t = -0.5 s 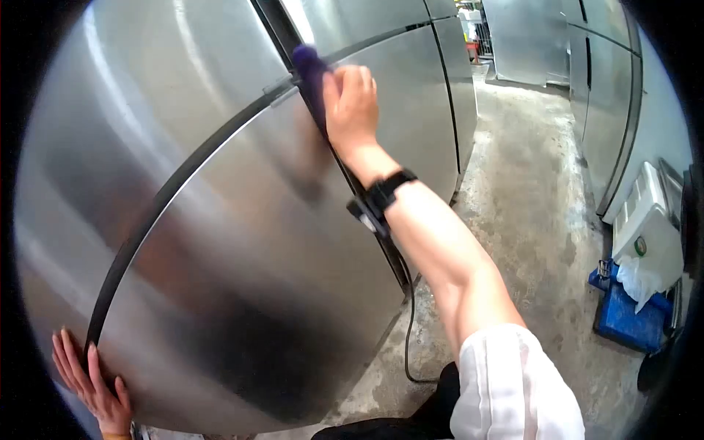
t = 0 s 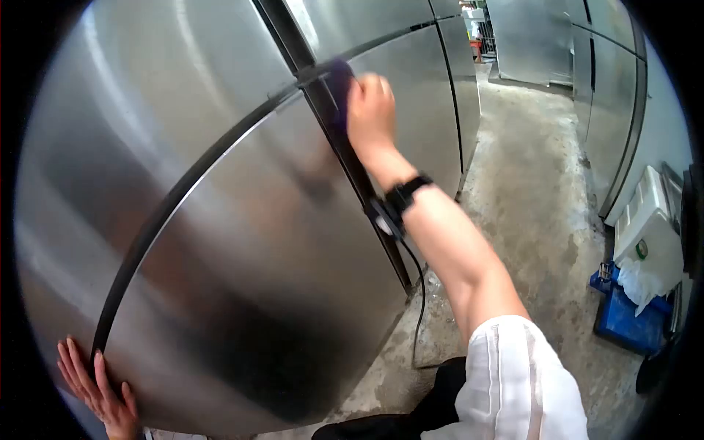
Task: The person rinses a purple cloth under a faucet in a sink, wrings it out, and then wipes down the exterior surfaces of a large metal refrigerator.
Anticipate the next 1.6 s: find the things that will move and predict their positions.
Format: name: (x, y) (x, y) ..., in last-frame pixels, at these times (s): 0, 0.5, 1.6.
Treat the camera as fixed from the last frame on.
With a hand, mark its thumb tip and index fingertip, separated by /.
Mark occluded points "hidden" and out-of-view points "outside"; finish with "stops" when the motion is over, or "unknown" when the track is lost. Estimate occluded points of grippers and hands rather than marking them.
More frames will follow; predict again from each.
purple cloth: (340, 90) (322, 75) (315, 177)
right hand: (352, 84)/(358, 84) (335, 65)/(341, 70) (324, 177)/(332, 176)

